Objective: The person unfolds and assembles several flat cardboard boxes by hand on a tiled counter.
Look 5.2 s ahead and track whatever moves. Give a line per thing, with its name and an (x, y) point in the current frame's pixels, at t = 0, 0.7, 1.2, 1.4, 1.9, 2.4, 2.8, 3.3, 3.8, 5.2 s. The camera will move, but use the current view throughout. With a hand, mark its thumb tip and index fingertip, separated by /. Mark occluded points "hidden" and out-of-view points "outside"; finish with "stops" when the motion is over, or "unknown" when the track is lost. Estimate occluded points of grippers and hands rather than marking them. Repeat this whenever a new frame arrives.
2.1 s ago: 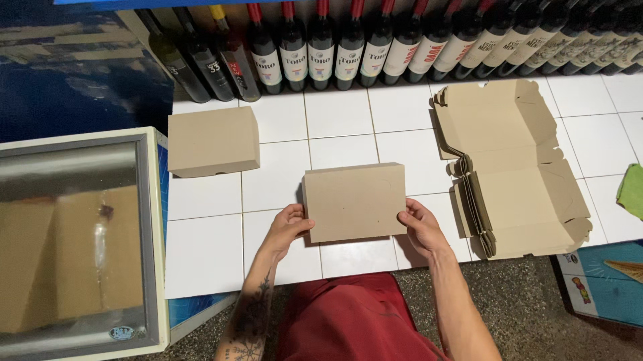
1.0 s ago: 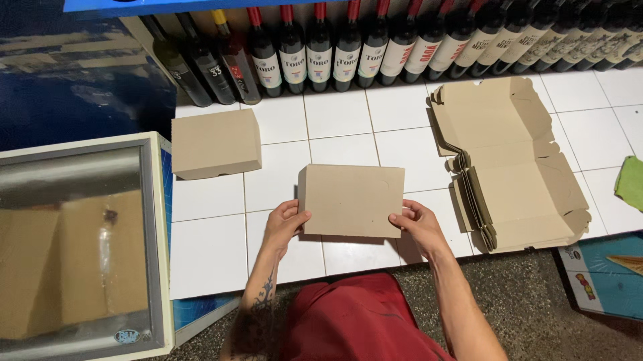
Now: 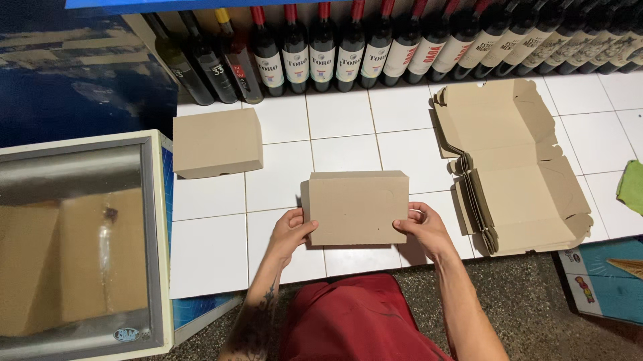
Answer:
brown cardboard box with hinged lid: (358, 209) (352, 204) (353, 201) (351, 199) (352, 196) (336, 181) (339, 198) (341, 194) (347, 198) (354, 183)
left hand: (318, 224)/(305, 213) (320, 224)/(304, 212) (322, 218)/(308, 211) (318, 213)/(300, 200) (318, 215)/(306, 183) (305, 130)/(290, 129) (311, 192)/(301, 160) (306, 179)/(304, 143) (299, 198)/(308, 161) (313, 146)/(309, 153)
right hand: (395, 225)/(404, 208) (388, 216)/(395, 208) (393, 210)/(395, 206) (409, 194)/(395, 206) (393, 207)/(399, 180) (379, 202)/(387, 189) (371, 210)/(381, 194) (371, 217)/(382, 199) (378, 188)/(385, 169) (404, 140)/(400, 146)

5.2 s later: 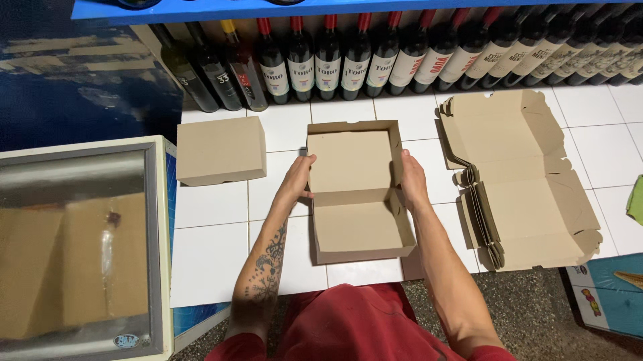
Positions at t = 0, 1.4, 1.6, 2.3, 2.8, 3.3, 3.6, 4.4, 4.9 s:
brown cardboard box with hinged lid: (357, 192) (338, 165) (338, 165) (336, 172) (343, 170) (361, 163) (361, 158) (384, 178) (387, 178)
left hand: (315, 153)/(311, 160) (370, 217)/(378, 206) (366, 218)/(375, 214) (372, 218)/(376, 217) (356, 231)/(362, 237) (315, 199)/(318, 194) (350, 244)/(361, 228) (326, 226)/(331, 226) (322, 221)/(330, 219)
right hand: (407, 149)/(404, 154) (390, 222)/(387, 218) (392, 222)/(389, 219) (389, 227)/(382, 223) (399, 227)/(395, 220) (405, 233)/(400, 226) (362, 237)/(357, 234) (356, 226)/(354, 224) (357, 223)/(355, 222)

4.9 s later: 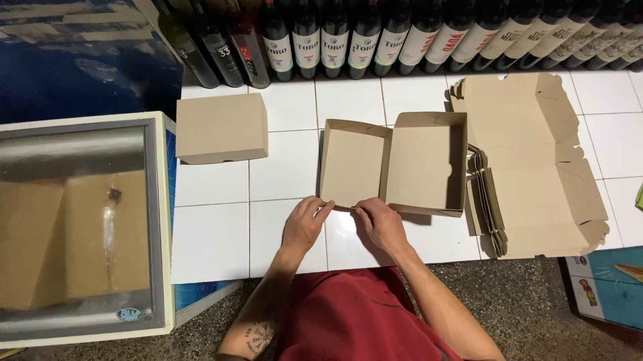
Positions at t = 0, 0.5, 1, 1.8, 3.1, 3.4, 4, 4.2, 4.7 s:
brown cardboard box with hinged lid: (392, 164) (392, 163) (392, 164) (389, 161) (383, 162) (382, 161) (382, 161) (384, 161) (380, 172)
left hand: (323, 206)/(331, 205) (327, 205)/(332, 206) (328, 207)/(337, 208) (317, 223)/(323, 221) (369, 215)/(377, 208) (370, 215)/(378, 209) (371, 217)/(378, 210) (367, 215)/(373, 211) (361, 246)/(369, 231)
right hand: (359, 210)/(356, 209) (359, 210)/(358, 209) (360, 209)/(358, 209) (381, 212)/(378, 207) (400, 214)/(390, 206) (401, 216)/(388, 207) (397, 217)/(385, 208) (402, 216)/(392, 209) (400, 219)/(395, 211)

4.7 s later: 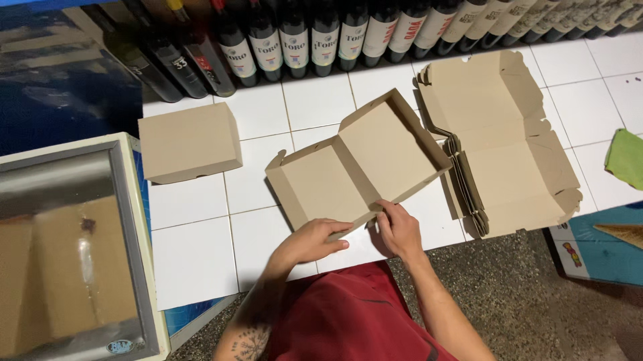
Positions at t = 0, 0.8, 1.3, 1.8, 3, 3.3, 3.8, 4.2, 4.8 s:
brown cardboard box with hinged lid: (357, 167) (348, 157) (329, 157) (329, 161) (324, 162) (332, 167) (343, 170) stops
left hand: (346, 243)/(353, 227) (298, 198)/(303, 186) (333, 233)/(339, 208) (331, 218)/(338, 205) (320, 217)/(323, 205) (314, 222)/(317, 215) (283, 237)/(283, 223) (290, 239)/(291, 236) (288, 232)/(292, 234)
right hand: (382, 211)/(377, 203) (378, 196)/(374, 187) (360, 229)/(351, 217) (369, 217)/(358, 207) (363, 211)/(356, 209) (382, 214)/(371, 208) (380, 216)/(370, 195) (318, 227)/(315, 224) (318, 226)/(313, 224)

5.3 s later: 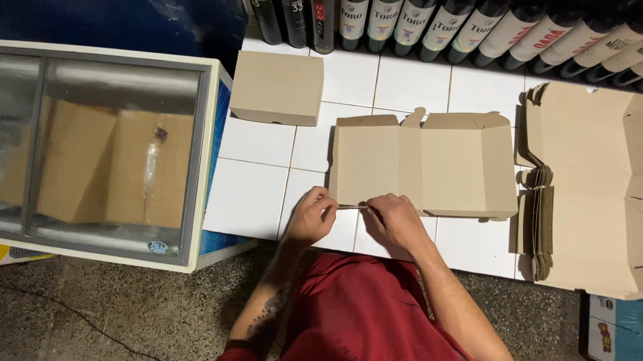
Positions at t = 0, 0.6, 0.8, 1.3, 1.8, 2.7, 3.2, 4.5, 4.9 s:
brown cardboard box with hinged lid: (420, 164) (412, 168) (394, 172) (407, 148) (409, 164) (398, 153) (400, 154) (404, 156) (407, 157)
left hand: (334, 208)/(333, 210) (318, 169)/(337, 160) (306, 169)/(315, 164) (379, 220)/(376, 221) (455, 244)/(451, 247) (442, 211)/(445, 207) (447, 211)/(453, 204) (444, 228)/(443, 220) (374, 199)/(372, 184)
right hand: (372, 212)/(368, 208) (378, 235)/(374, 233) (372, 244)/(366, 241) (455, 223)/(446, 197) (484, 246)/(474, 229) (475, 217)/(470, 210) (471, 217)/(467, 214) (498, 228)/(490, 219) (482, 208)/(497, 207)

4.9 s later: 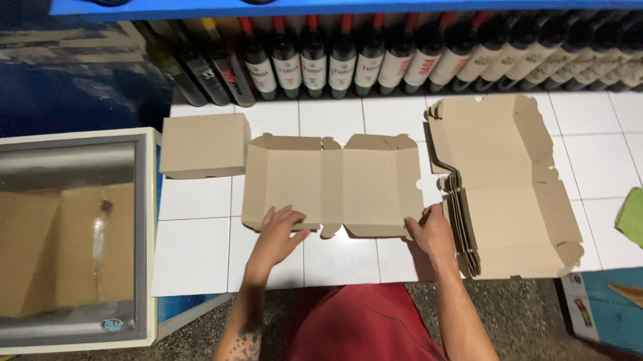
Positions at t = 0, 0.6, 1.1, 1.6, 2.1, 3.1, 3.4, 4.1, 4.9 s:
brown cardboard box with hinged lid: (333, 187) (342, 193) (369, 205) (417, 234) outside (507, 186) (503, 184) (500, 180) (499, 181)
left hand: (308, 232)/(306, 218) (290, 252)/(282, 239) (341, 181)/(344, 143) (500, 165)/(506, 158) outside (453, 93)/(454, 89) (445, 103)/(444, 105) (442, 96)/(440, 100) (463, 104)/(453, 96)
right hand: (409, 219)/(423, 216) (442, 215)/(437, 213) (480, 235)/(478, 222) (549, 267)/(539, 251) (631, 316)/(573, 247) (524, 262)/(529, 258) (520, 261)/(527, 265) (531, 255)/(528, 270) (534, 263)/(535, 284)

